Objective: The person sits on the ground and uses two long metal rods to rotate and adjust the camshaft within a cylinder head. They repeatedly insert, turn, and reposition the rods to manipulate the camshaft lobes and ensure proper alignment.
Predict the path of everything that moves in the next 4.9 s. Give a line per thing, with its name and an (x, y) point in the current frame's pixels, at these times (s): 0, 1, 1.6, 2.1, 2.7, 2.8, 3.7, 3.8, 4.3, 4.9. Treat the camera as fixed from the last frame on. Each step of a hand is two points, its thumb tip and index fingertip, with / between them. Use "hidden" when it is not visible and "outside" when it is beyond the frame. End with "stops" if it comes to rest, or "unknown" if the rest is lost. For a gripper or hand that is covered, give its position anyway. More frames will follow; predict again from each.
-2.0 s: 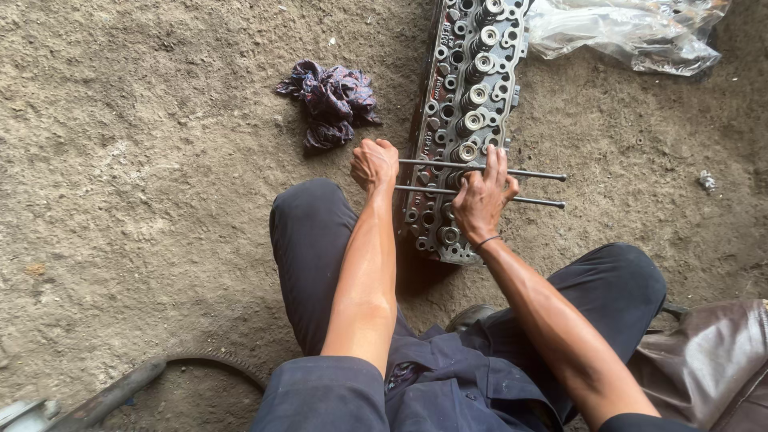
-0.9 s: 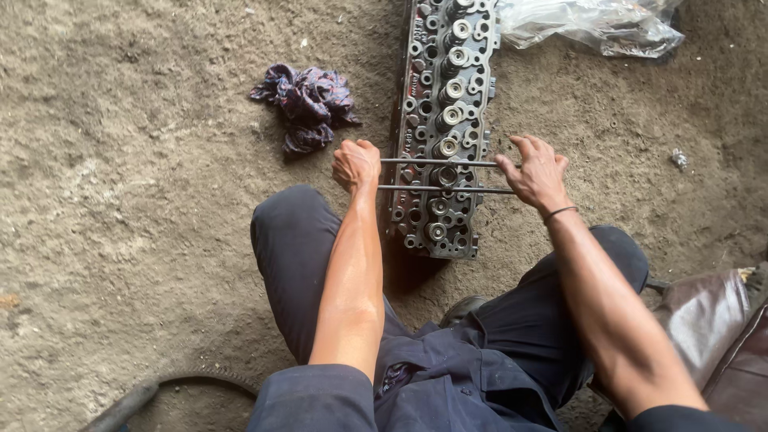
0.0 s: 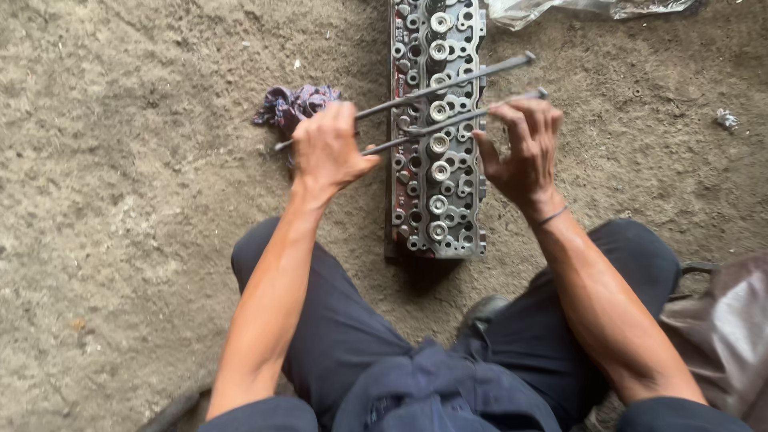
twin-rod metal tool with central ring: (410, 119) (380, 80) (383, 86) (387, 86) (392, 94) (395, 98) (416, 113) (416, 113) (420, 117) (445, 131)
left hand: (369, 143)/(345, 130) (345, 123)/(318, 106) (351, 130)/(322, 108) (352, 132)/(324, 105) (356, 134)/(332, 110) (358, 135)/(332, 108) (378, 144)/(355, 119) (378, 143)/(356, 117) (382, 146)/(359, 118) (405, 157)/(387, 121)
right hand: (472, 128)/(492, 107) (438, 173)/(448, 152) (429, 172)/(455, 158) (435, 173)/(447, 154) (432, 173)/(444, 149) (433, 175)/(444, 152) (434, 175)/(445, 150) (435, 176)/(444, 150) (436, 176)/(443, 151) (556, 78)/(568, 92)

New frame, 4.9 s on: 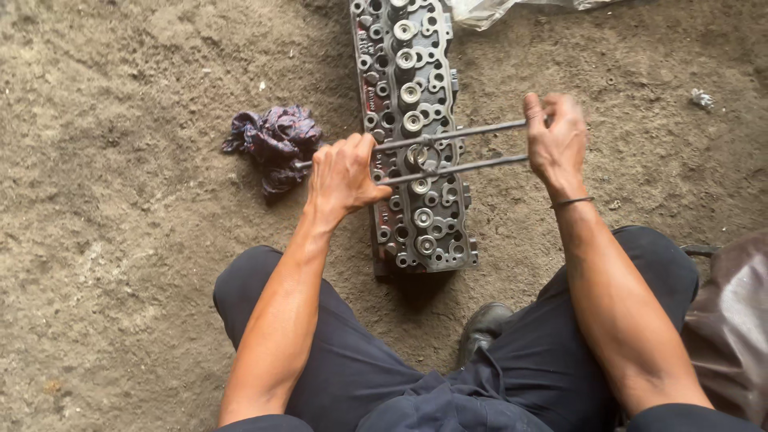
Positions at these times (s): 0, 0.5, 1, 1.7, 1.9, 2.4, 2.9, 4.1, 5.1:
twin-rod metal tool with central ring: (424, 157) (434, 176) (426, 188) (426, 190) (423, 191) (422, 196) (429, 194) (418, 175) (412, 184)
left hand: (387, 187)/(364, 154) (325, 138)/(321, 169) (328, 168)/(326, 185) (327, 174)/(325, 192) (324, 178)/(323, 190) (317, 164)/(312, 180) (322, 167)/(318, 181) (326, 157)/(330, 164) (325, 173)/(330, 177)
right hand: (530, 94)/(544, 104) (533, 132)/(531, 163) (516, 146)/(516, 170) (514, 149)/(515, 175) (513, 153)/(516, 170) (520, 139)/(526, 163) (524, 129)/(522, 163) (491, 133)/(488, 152) (484, 148)/(482, 163)

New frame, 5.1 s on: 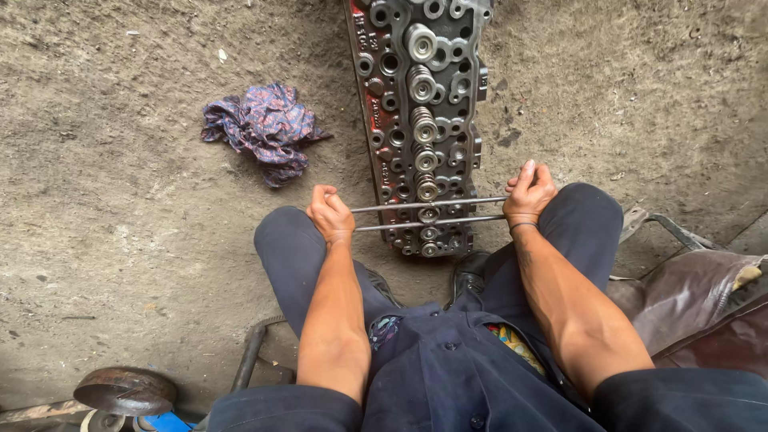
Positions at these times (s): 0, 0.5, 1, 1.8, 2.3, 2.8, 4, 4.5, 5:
twin-rod metal tool with central ring: (428, 214) (429, 216) (429, 216) (429, 209) (429, 212) (431, 207) (435, 237) (425, 242) (292, 270)
left hand: (328, 195)/(334, 191) (331, 197)/(336, 193) (330, 197)/(336, 194) (332, 193)/(337, 190) (330, 189)/(336, 188) (330, 186)/(336, 185) (351, 228)/(344, 212) (393, 260)/(374, 250) (297, 284)/(260, 274)
right hand: (529, 160)/(521, 174) (528, 163)/(520, 176) (525, 160)/(517, 174) (522, 156)/(517, 170) (524, 149)/(518, 163) (531, 150)/(523, 167) (556, 197)/(554, 201) (560, 201)/(557, 205) (402, 291)/(391, 287)

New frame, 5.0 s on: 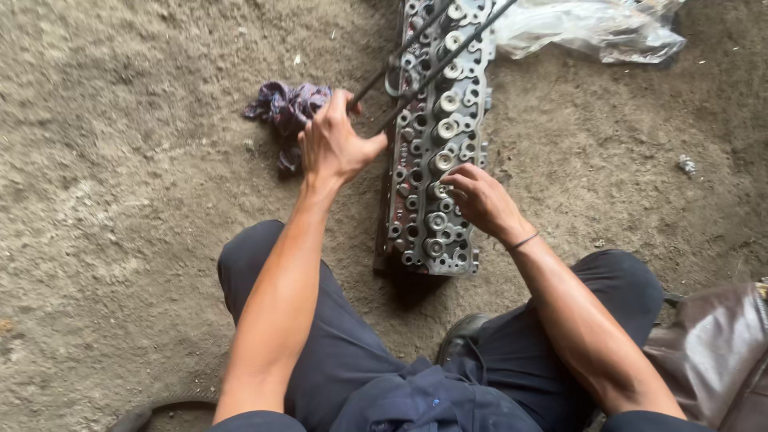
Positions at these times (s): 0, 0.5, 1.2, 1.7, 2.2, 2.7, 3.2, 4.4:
twin-rod metal tool with central ring: (401, 79) (397, 47) (388, 54) (378, 64) (378, 70) (378, 76) (380, 75) (416, 55)
left hand: (379, 126)/(353, 104) (378, 103)/(350, 83) (376, 97)/(348, 72) (384, 94)/(348, 69) (383, 95)/(351, 78) (385, 95)/(352, 82) (386, 97)/(353, 81) (389, 112)/(364, 92)
right hand: (450, 191)/(443, 180) (452, 181)/(444, 179) (462, 168)/(464, 163) (459, 170)/(454, 169) (450, 174)/(448, 173) (461, 177)/(444, 181) (455, 167)/(458, 166) (459, 178)/(462, 162)

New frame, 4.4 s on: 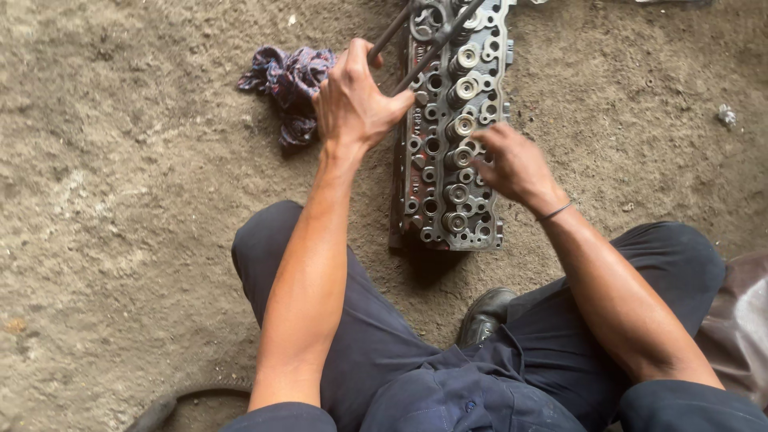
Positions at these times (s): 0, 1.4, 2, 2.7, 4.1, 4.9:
twin-rod metal tool with central ring: (427, 22) (462, 148) (459, 152) (464, 152) (449, 147) (442, 157)
left hand: (398, 89)/(371, 67) (385, 98)/(367, 124) (374, 99)/(366, 126) (367, 96)/(357, 119) (362, 105)/(363, 111) (356, 119)/(359, 125)
right hand: (475, 156)/(477, 139) (565, 133)/(556, 150) (556, 142)/(549, 160) (568, 114)/(549, 145) (528, 137)/(514, 147) (521, 151)/(508, 159)

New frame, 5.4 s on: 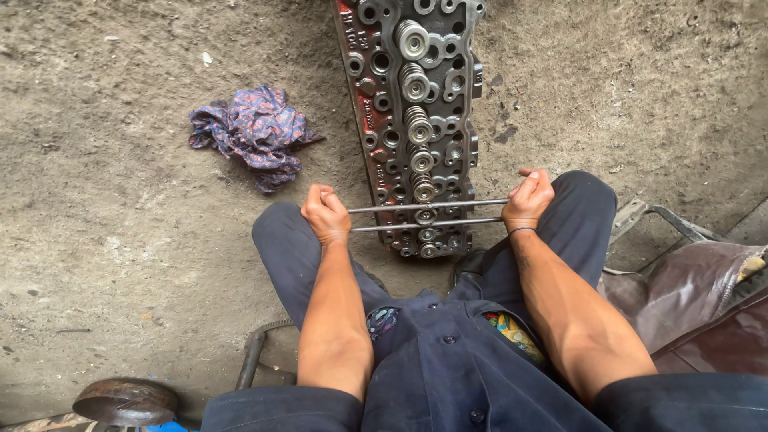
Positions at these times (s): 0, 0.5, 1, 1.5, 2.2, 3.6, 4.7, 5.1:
twin-rod metal tool with central ring: (426, 216) (426, 216) (428, 218) (428, 221) (428, 225) (430, 226) (428, 230) (429, 233)
left hand: (324, 192)/(330, 191) (325, 194)/(332, 194) (326, 196)/(333, 197) (328, 200)/(334, 200) (329, 203)/(334, 203) (333, 207)/(338, 206) (334, 216)/(339, 215) (335, 215)/(340, 213)
right hand: (535, 171)/(520, 173) (534, 172)/(519, 174) (534, 171)/(519, 174) (531, 175)/(516, 177) (530, 178)/(515, 180) (529, 179)/(516, 182) (526, 182)/(513, 185) (528, 185)/(515, 188)

